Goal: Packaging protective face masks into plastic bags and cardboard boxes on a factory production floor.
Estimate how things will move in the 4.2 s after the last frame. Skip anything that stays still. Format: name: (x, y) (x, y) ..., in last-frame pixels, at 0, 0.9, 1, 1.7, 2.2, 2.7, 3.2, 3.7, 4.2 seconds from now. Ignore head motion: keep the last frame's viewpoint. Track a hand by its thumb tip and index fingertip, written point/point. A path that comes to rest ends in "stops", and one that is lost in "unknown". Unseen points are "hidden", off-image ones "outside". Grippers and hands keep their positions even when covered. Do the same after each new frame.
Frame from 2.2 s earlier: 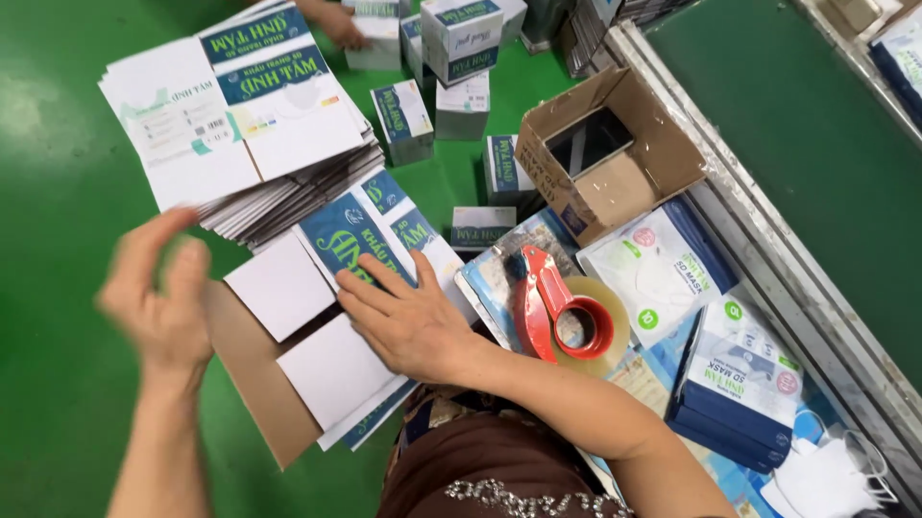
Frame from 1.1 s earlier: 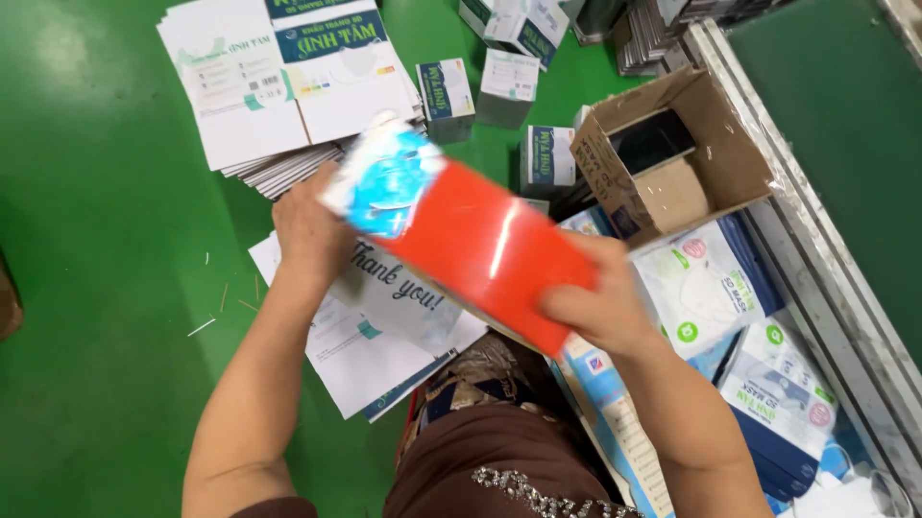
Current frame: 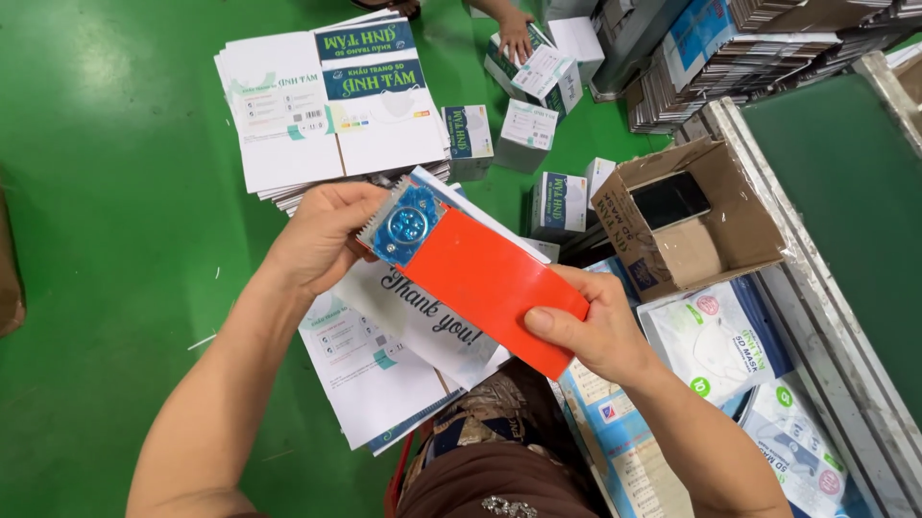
printed white cardboard mask box: (432, 295) (411, 285) (407, 287) (404, 265) (335, 291) (370, 247) (385, 212) (386, 218) hidden
red tape dispenser with tape roll: (475, 273) (416, 226) (415, 235) (565, 315) stops
left hand: (380, 193)/(389, 213) (338, 257)/(350, 227) (348, 258)/(352, 240) (348, 236)/(348, 242) (229, 252)/(249, 264) (237, 289)/(230, 262) (411, 306)/(401, 295) (418, 306)/(410, 290) (557, 448)/(564, 438)
right hand: (533, 319)/(518, 295) (387, 207)/(413, 182) (389, 207)/(410, 183) (529, 367)/(526, 316) (497, 349)/(535, 276) (413, 337)/(404, 333) (456, 353)/(455, 338) (475, 360)/(482, 323) (787, 405)/(816, 395)

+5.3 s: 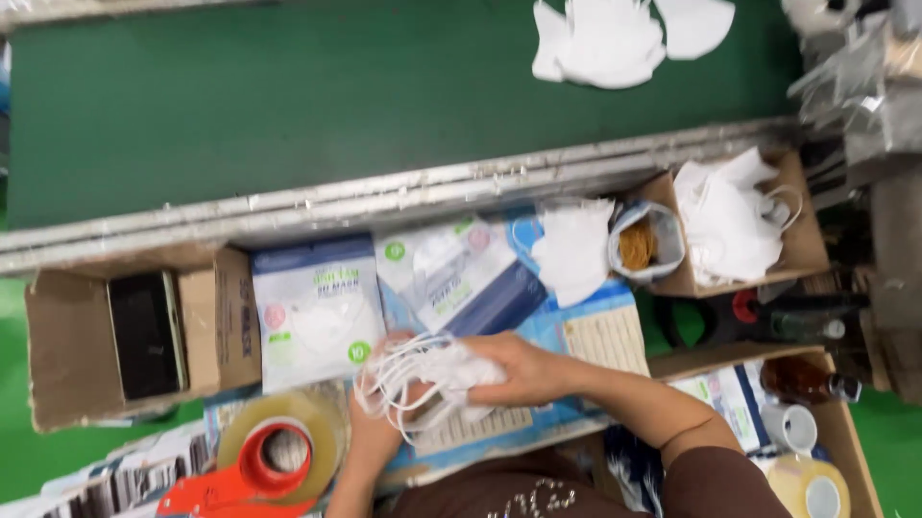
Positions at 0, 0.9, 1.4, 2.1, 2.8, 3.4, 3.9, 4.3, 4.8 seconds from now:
stack of white face masks: (432, 377) (465, 450) (551, 355) (544, 360) (534, 366) (491, 416) (496, 472) (506, 495) (455, 475)
white and blue plastic mask bag: (461, 276) (461, 276) (461, 276) (452, 285) (436, 289) (474, 385) (492, 428) (504, 438) (457, 416)
left hand: (428, 389)/(384, 345) (475, 451)/(471, 409) (473, 361)/(471, 339) (475, 313)/(476, 305) (477, 335)/(476, 322) (532, 419)/(528, 398) (527, 425)/(514, 381) (529, 406)/(521, 394) (476, 368)/(470, 358)
right hand: (478, 390)/(446, 335) (494, 424)/(485, 399) (528, 394)/(522, 381) (526, 370)/(517, 353) (506, 363)/(500, 346) (513, 405)/(503, 374) (545, 402)/(540, 382) (537, 392)/(528, 379) (527, 394)/(519, 378)

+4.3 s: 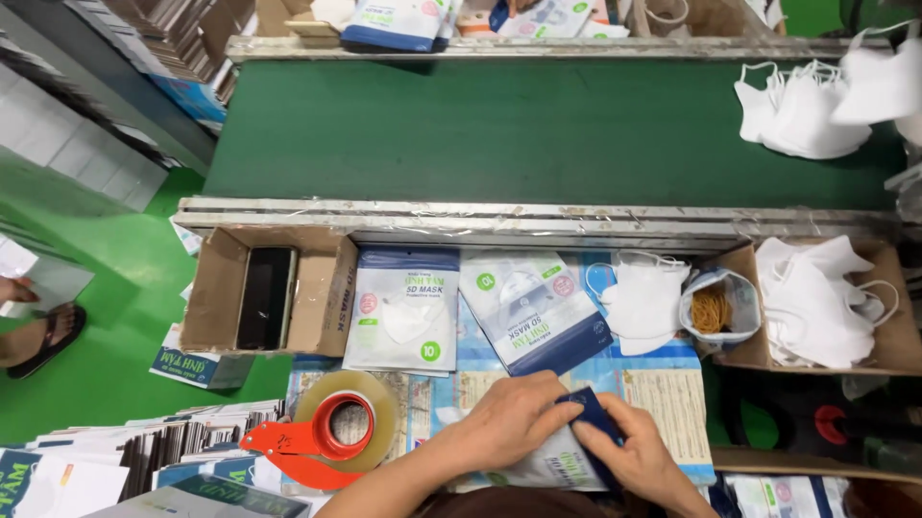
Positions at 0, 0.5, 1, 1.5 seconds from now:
stack of white face masks: (545, 449) (506, 420) (417, 338) (427, 315)
white and blue plastic mask bag: (545, 446) (505, 416) (424, 326) (431, 302)
stack of white face masks: (800, 115) (800, 115) (800, 115) (719, 95)
left hand: (574, 417)/(568, 409) (532, 371)/(529, 363) (417, 310)/(403, 290) (419, 296)/(412, 276)
right hand: (583, 424)/(576, 411) (572, 426)/(567, 412) (531, 315)/(532, 295) (672, 142)/(696, 107)

